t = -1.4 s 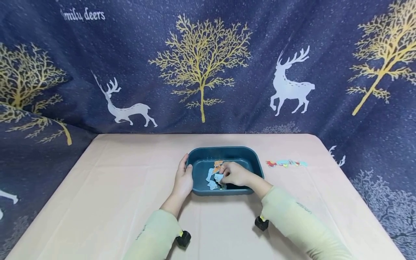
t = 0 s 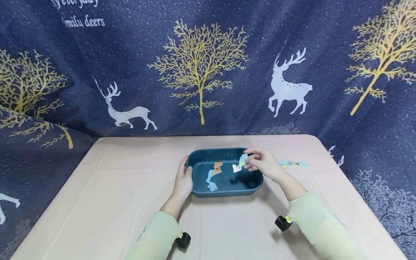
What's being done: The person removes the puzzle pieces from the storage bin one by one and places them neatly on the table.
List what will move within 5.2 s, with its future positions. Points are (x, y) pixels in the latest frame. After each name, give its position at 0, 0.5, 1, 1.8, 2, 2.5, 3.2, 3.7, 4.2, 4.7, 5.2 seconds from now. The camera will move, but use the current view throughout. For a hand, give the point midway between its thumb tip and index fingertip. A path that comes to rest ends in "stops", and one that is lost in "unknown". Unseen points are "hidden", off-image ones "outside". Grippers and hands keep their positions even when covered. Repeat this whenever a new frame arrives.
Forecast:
large blue and yellow puzzle piece: (240, 162) (256, 160) (273, 160) (293, 159) (300, 160) (313, 162) (318, 164) (316, 164) stops
right hand: (245, 156) (263, 154) (278, 155) (302, 155) (308, 156) (321, 156) (330, 160) (328, 160) (325, 161) (328, 161) (321, 160)

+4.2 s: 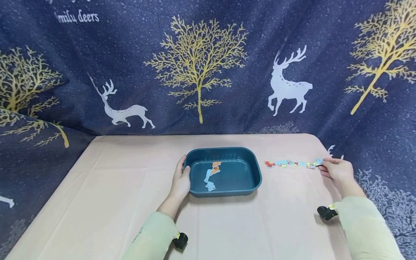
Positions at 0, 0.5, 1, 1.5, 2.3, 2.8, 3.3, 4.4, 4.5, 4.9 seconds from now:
right hand: (325, 161) (327, 161) (320, 160) (310, 159) (288, 154) (275, 151) (262, 150) (229, 153) (226, 154) (221, 160)

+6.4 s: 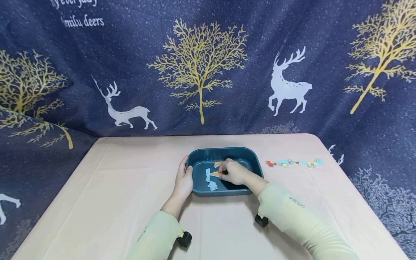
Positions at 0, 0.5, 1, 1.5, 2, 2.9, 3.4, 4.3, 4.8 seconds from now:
pointed orange puzzle piece: (216, 174) (219, 174) (220, 170) (230, 164) (240, 158) (259, 159) (273, 162) (276, 168) (274, 171)
right hand: (218, 176) (219, 176) (220, 173) (228, 165) (240, 159) (263, 157) (275, 160) (280, 166) (279, 166)

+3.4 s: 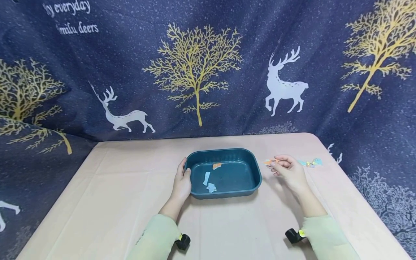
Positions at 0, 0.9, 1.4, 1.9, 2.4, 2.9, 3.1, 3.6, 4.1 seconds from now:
pointed orange puzzle piece: (270, 162) (274, 169) stops
right hand: (273, 161) (278, 166) (277, 166) (282, 165) (282, 165) (275, 160) (269, 157) (249, 154) (228, 158)

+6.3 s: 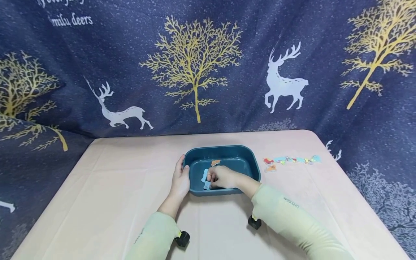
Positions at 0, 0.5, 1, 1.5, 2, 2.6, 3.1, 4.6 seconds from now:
star-shaped light blue puzzle piece: (207, 185) (210, 181) (224, 170) (242, 164) (256, 163) (275, 160) (281, 161) (282, 168)
right hand: (208, 185) (209, 178) (224, 167) (242, 160) (258, 160) (278, 158) (285, 161) (291, 163)

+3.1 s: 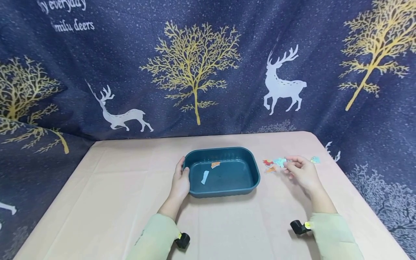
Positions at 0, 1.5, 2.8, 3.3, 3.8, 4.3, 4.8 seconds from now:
right hand: (284, 162) (291, 165) (254, 154) (236, 156) (222, 160) (215, 164) (213, 168)

